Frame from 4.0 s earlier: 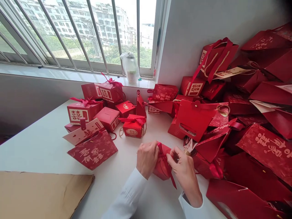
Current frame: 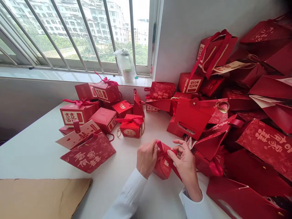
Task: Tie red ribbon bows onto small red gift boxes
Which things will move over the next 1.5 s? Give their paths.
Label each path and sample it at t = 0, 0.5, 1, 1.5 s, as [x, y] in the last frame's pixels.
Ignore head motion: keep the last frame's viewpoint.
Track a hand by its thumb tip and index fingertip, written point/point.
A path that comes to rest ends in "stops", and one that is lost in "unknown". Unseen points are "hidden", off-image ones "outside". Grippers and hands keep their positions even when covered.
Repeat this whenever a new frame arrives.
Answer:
left hand: [155, 143]/[154, 152] [155, 146]/[155, 147] [163, 149]/[162, 155] [164, 151]/[166, 153]

